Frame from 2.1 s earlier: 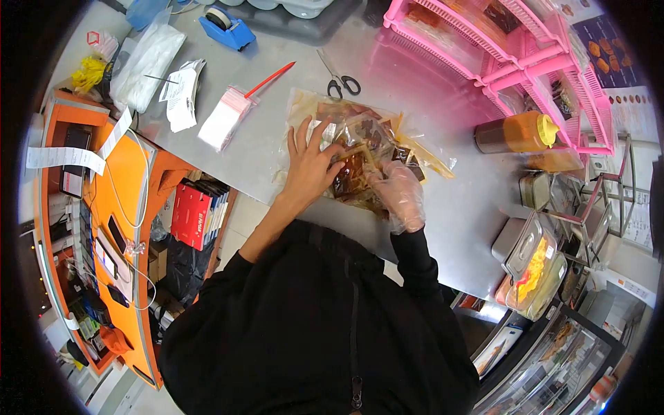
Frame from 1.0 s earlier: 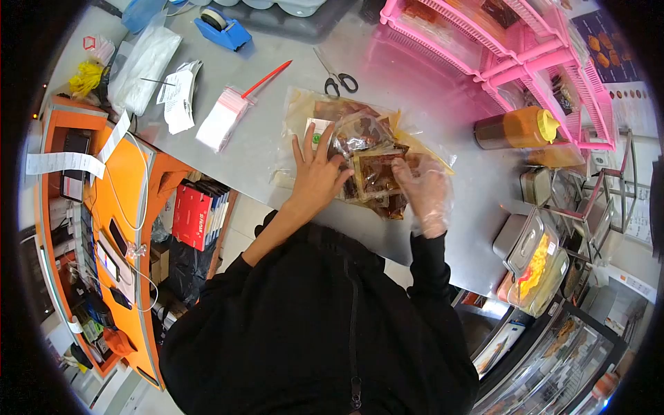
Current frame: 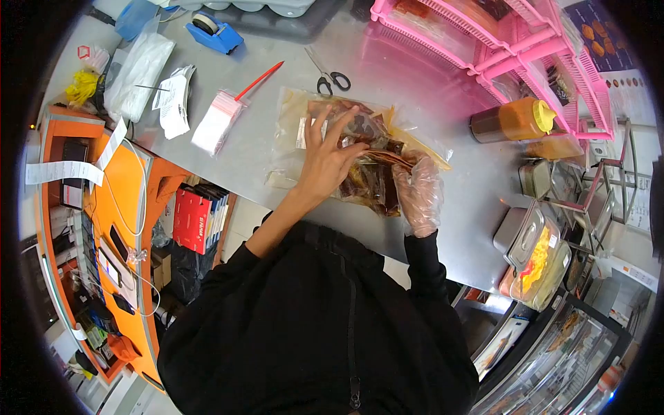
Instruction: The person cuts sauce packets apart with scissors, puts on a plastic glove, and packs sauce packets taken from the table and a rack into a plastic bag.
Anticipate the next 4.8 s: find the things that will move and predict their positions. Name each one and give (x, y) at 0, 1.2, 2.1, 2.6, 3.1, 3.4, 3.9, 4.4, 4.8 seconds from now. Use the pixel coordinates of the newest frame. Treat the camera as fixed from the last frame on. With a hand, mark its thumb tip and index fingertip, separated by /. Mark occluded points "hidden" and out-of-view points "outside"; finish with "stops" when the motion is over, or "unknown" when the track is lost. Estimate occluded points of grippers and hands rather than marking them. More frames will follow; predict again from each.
stack of brown sauce packets: (388, 158) (422, 96) (485, 7) (483, 4) (479, 6) outside (489, 8) stops
left hand: (357, 154)/(365, 146) (249, 169)/(239, 152) (266, 253)/(264, 258) (267, 254)/(265, 259) (265, 252)/(263, 257) (264, 249)/(262, 253) (266, 248)/(261, 247) (259, 226)/(256, 226) (247, 204)/(237, 224)
right hand: (400, 168)/(411, 156) (422, 111)/(417, 93) (490, 11)/(498, 3) (492, 8)/(497, 1) (489, 7)/(490, 0) (485, 1)/outside (442, 101)/(439, 92) (398, 173)/(410, 165) (397, 180)/(406, 177)

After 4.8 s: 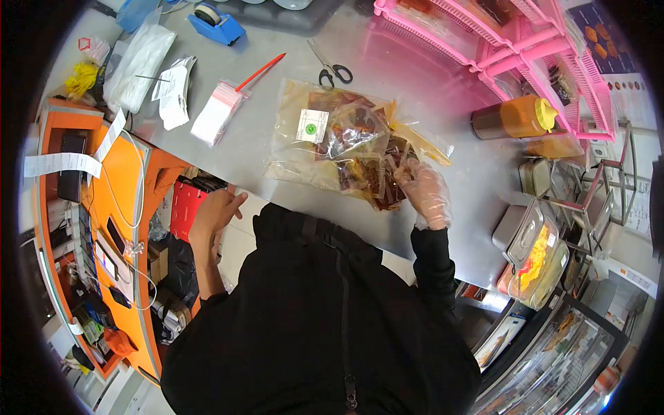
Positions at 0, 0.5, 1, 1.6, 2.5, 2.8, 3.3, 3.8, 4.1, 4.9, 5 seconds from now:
stack of brown sauce packets: (398, 171) (404, 183) (391, 162) (382, 153) (387, 153) (385, 153) (383, 157) (391, 159) (383, 155) (433, 72) (462, 40)
left hand: (246, 195)/(235, 216) (266, 184)/(259, 186) (273, 180)/(270, 175) (287, 180)/(283, 172) (310, 182)/(306, 173) (309, 181)/(305, 172) (310, 180)/(306, 169) (310, 177)/(308, 167) (304, 175)/(302, 164) (237, 163)/(220, 166) (236, 161)/(219, 165)
right hand: (398, 174)/(406, 171) (417, 178)/(423, 172) (419, 164)/(422, 155) (410, 149)/(414, 137) (390, 155)/(401, 130) (391, 170)/(398, 133) (393, 164)/(397, 151) (415, 167)/(427, 152) (394, 167)/(399, 145) (450, 64)/(443, 48) (482, 39)/(475, 28)

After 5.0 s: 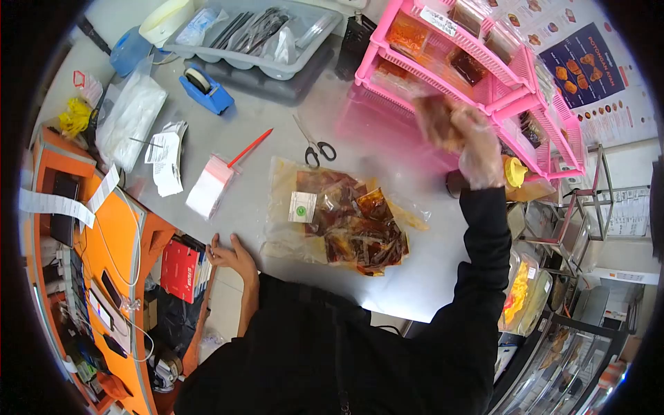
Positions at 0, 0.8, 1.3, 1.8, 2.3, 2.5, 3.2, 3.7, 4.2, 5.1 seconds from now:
stack of brown sauce packets: (438, 121) (459, 70) (458, 67) (458, 61) (458, 63) (458, 62) (467, 69) stops
stack of brown sauce packets: hidden hidden hidden hidden hidden hidden (376, 203) (372, 212) (341, 204) (344, 200)
right hand: (456, 119)/(450, 105) (468, 62)/(477, 58) (457, 79)/(466, 52) (457, 69)/(469, 50) (458, 70)/(467, 55) (458, 69)/(468, 57) (407, 167)/(413, 152) (389, 204)/(393, 196) (368, 194)/(371, 188) (369, 237)/(376, 226)

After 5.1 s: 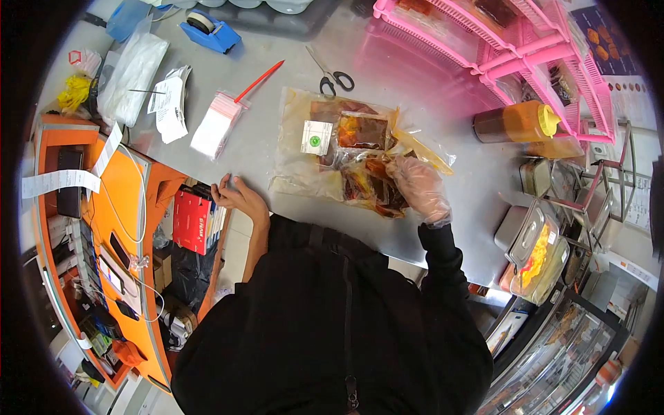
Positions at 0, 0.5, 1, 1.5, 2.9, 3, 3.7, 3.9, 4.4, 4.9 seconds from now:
right hand: (390, 172)/(398, 162) (392, 179)/(396, 164) (372, 192)/(379, 168) (384, 150)/(396, 122) (365, 139)/(346, 119) (370, 136)/(368, 117) (391, 190)/(398, 187) (412, 184)/(410, 183) (337, 134)/(351, 134) (376, 120)/(389, 112)

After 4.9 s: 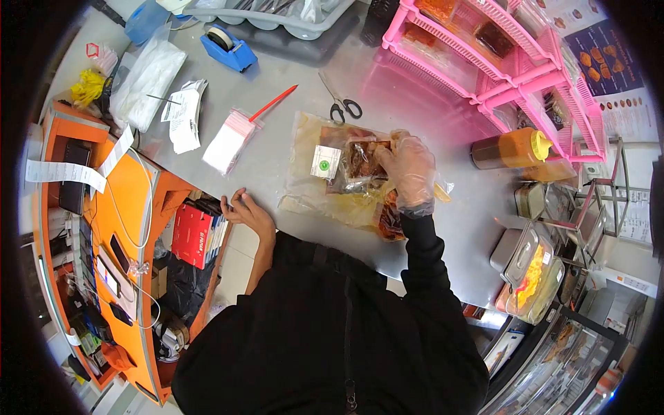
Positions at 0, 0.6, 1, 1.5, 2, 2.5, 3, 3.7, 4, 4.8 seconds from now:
stack of brown sauce packets: (370, 159) (369, 159) (383, 161) (356, 163) (364, 160) (396, 183) (416, 196) (417, 186) (440, 138) (488, 42)
right hand: (383, 147)/(395, 140) (381, 148)/(389, 136) (410, 144)/(412, 139) (360, 142)/(366, 140) (376, 151)/(375, 139) (409, 182)/(417, 180) (418, 193)/(425, 188) (419, 192)/(415, 187) (455, 136)/(454, 128) (503, 46)/(508, 33)

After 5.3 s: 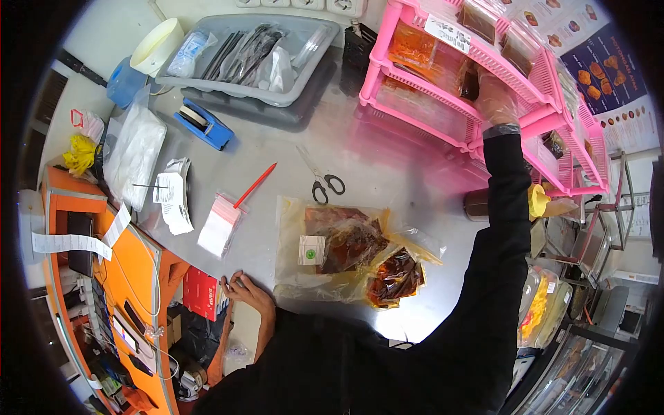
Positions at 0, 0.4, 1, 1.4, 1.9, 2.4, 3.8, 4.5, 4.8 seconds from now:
stack of brown sauce packets: (470, 81) (471, 74) hidden hidden hidden (482, 91) stops
brown sauce packet: hidden hidden hidden (399, 274) (393, 274) (364, 268) (350, 247) stops
right hand: (485, 90)/(480, 65) (479, 79)/(486, 57) (463, 120)/(468, 94) (418, 273)/(426, 265) (401, 283)/(416, 277) (375, 274)/(380, 253) (375, 267)/(389, 259) (391, 296)/(401, 280) (391, 294)/(401, 283)

